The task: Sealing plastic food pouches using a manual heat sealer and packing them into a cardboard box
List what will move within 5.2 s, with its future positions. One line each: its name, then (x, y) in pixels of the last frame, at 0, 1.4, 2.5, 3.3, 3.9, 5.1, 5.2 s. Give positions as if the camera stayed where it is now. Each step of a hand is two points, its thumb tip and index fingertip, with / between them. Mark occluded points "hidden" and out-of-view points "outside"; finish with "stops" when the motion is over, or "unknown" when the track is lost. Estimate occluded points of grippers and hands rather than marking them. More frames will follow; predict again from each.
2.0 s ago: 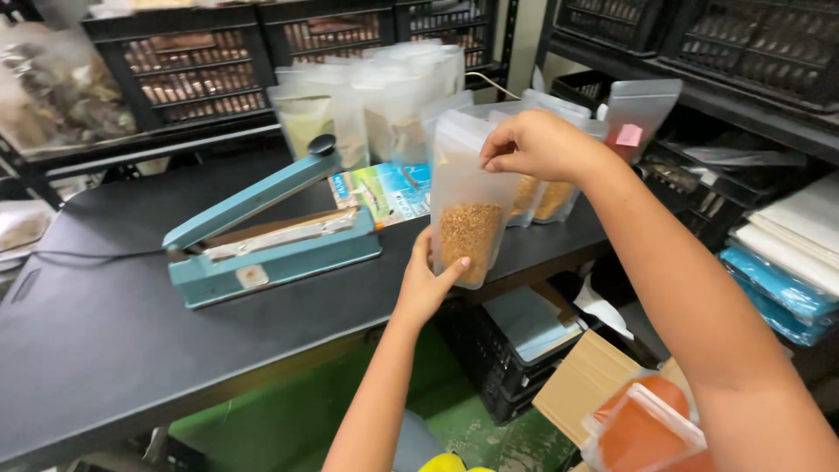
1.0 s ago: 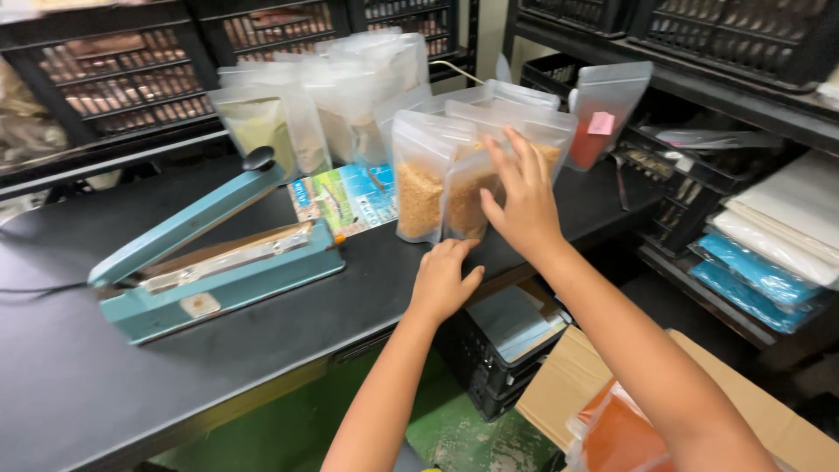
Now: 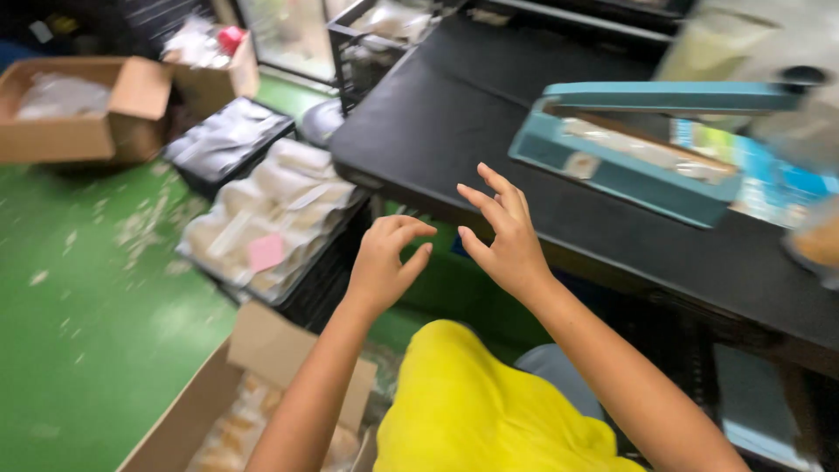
clear pouch of golden granules: hidden outside (297, 441) (394, 361) (494, 418) (534, 444) (534, 442)
yellow cloth with dark trim: (478, 413) (478, 413) (478, 413) (478, 413) (478, 413) (465, 428) (467, 426)
left hand: (428, 247)/(433, 233) outside/(262, 468) (269, 445)/(263, 456) (327, 419)/(334, 432) (461, 402)/(450, 411) outside outside
right hand: (464, 229)/(459, 187) (316, 445)/(304, 431) outside/(262, 432) (397, 351)/(404, 335) (527, 387)/(493, 399) outside outside

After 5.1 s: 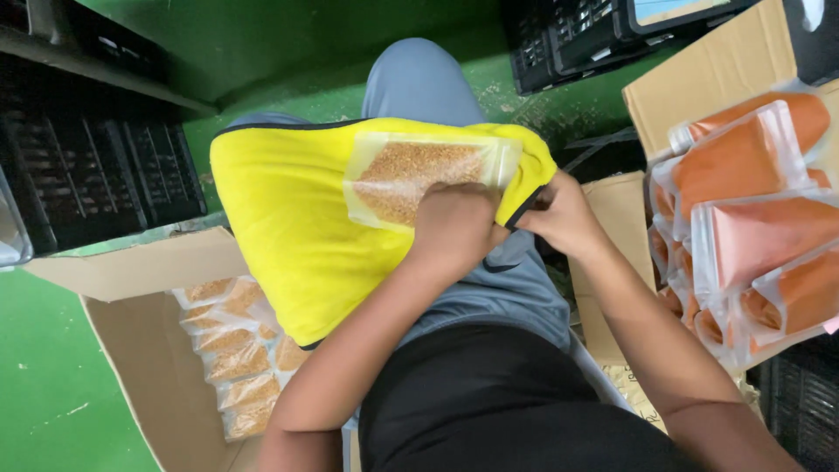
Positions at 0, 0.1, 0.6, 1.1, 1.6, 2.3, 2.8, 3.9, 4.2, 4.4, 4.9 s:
clear pouch of golden granules: (426, 180) (424, 179) (423, 177) (423, 186) (417, 193) (412, 195) (413, 192) (415, 196) stops
left hand: (503, 229)/(489, 216) (499, 232)/(487, 216) (500, 238)/(479, 232) (513, 230)/(499, 219) (487, 142)/(472, 154) (471, 148)/(456, 160) (483, 149)/(460, 160) (488, 153)/(461, 170) (482, 154)/(459, 171) (474, 151)/(451, 170) (473, 145)/(454, 175)
right hand: (503, 220)/(510, 178) (500, 220)/(497, 185) (491, 198)/(480, 178) (508, 152)/(508, 142) (500, 161)/(499, 155) (486, 162)/(479, 154) (488, 144)/(483, 147) (466, 250)/(448, 206) (479, 247)/(453, 207) (504, 236)/(481, 204) (489, 189)/(487, 162)

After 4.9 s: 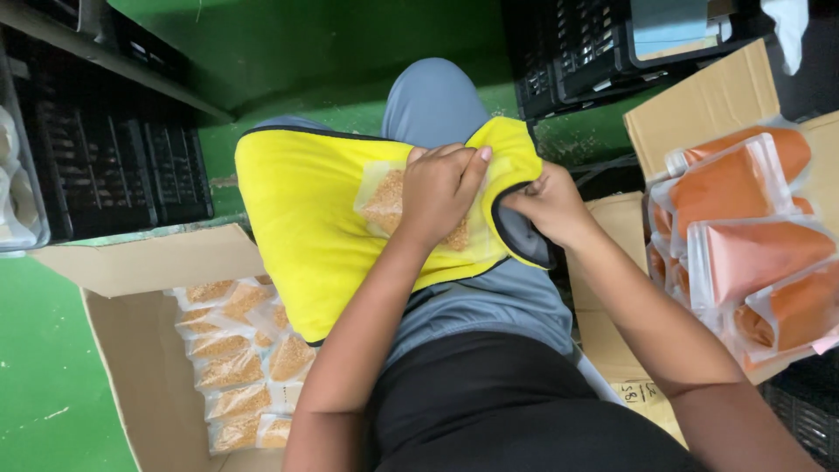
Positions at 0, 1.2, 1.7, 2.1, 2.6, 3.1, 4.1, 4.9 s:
clear pouch of golden granules: (425, 207) (431, 183) (458, 196) (446, 207) outside outside outside outside
yellow cloth with dark trim: (357, 220) (356, 224) (400, 287) stops
left hand: (489, 155)/(470, 183) (456, 125)/(449, 144) (448, 195)/(456, 190) (452, 237)/(405, 126) (473, 36)/outside outside outside outside
right hand: (499, 200)/(498, 175) (512, 222)/(510, 198) (501, 206)/(496, 167) (498, 178)/(494, 183) unknown

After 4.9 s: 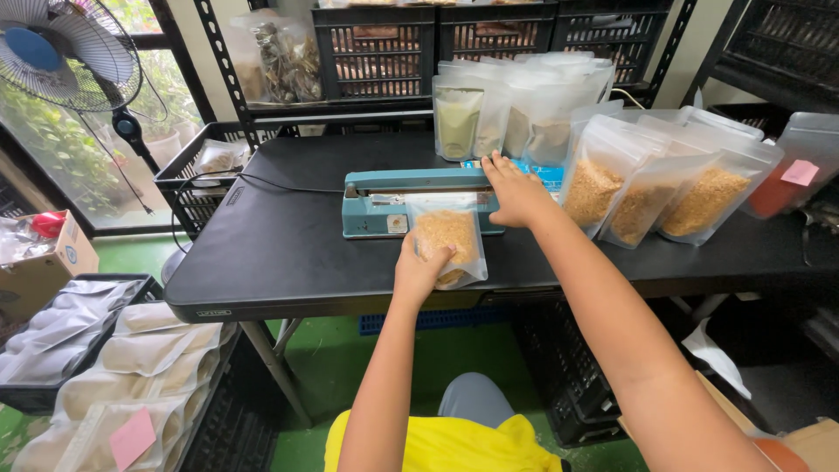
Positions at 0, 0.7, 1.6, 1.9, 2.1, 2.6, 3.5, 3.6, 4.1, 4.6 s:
clear pouch of golden granules: (447, 239) (449, 239) (449, 240) (449, 238) (449, 238) (444, 236) (584, 204) (602, 204) (605, 190) (605, 190)
left hand: (461, 246)/(417, 231) (460, 248)/(417, 234) (462, 248)/(419, 234) (461, 247)/(418, 234) (461, 249)/(416, 234) (442, 243)/(431, 233) (569, 251)/(547, 209) (599, 278)/(594, 241) (637, 305)/(613, 255) (620, 261)/(600, 227)
right hand: (492, 217)/(484, 159) (509, 200)/(485, 167) (509, 202)/(484, 163) (509, 201)/(484, 163) (510, 199)/(485, 163) (506, 166)/(478, 131) (625, 151)/(620, 153) (639, 155)/(636, 156) (651, 230)/(727, 206) (611, 235)/(653, 197)

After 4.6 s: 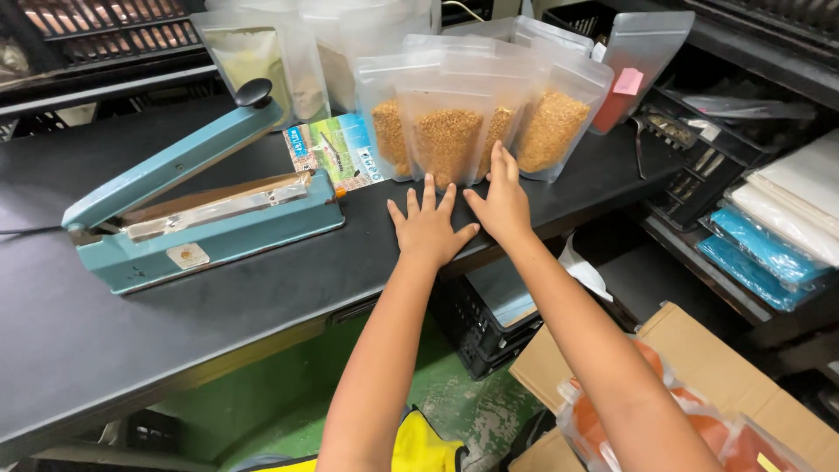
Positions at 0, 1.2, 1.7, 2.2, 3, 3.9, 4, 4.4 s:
left hand: (477, 226)/(451, 187) (194, 388)/(182, 366) outside outside outside outside outside outside
right hand: (464, 194)/(497, 141) (195, 358)/(162, 348) outside outside outside outside outside outside

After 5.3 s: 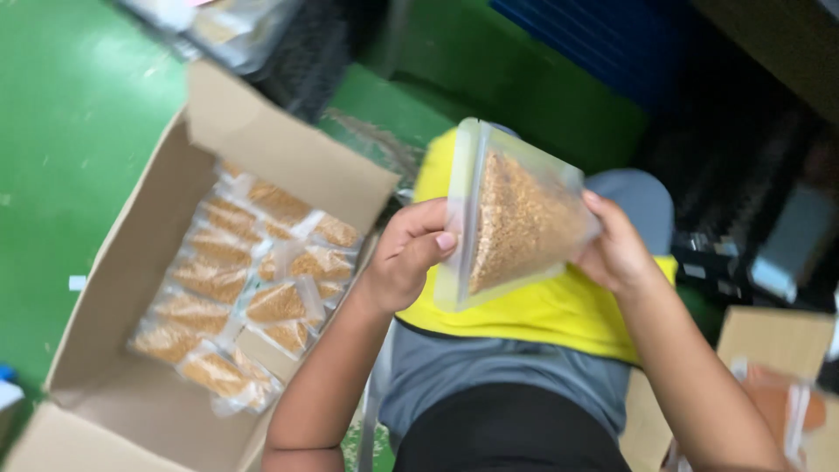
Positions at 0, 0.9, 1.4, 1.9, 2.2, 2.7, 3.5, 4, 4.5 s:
clear pouch of golden granules: (511, 216) (626, 265) (606, 273) (608, 273) (587, 275) (617, 285) (600, 279) stops
yellow cloth with dark trim: (524, 302) (540, 253) (542, 261) (520, 253) (553, 261) (577, 256) (562, 253) (583, 260) (540, 253)
left hand: (451, 241)/(464, 245) (667, 331)/(646, 325) (646, 341)/(638, 333) (646, 345)/(632, 335) (640, 344)/(628, 334) (699, 299)/(695, 278) (686, 276)/(646, 275) stops
right hand: (589, 196)/(550, 198) (644, 335)/(635, 328) (612, 330)/(606, 312) (605, 318)/(601, 323) (641, 301)/(633, 314) (653, 292)/(648, 280) (642, 281)/(631, 278) (665, 291)/(659, 284) (600, 324)/(601, 296)

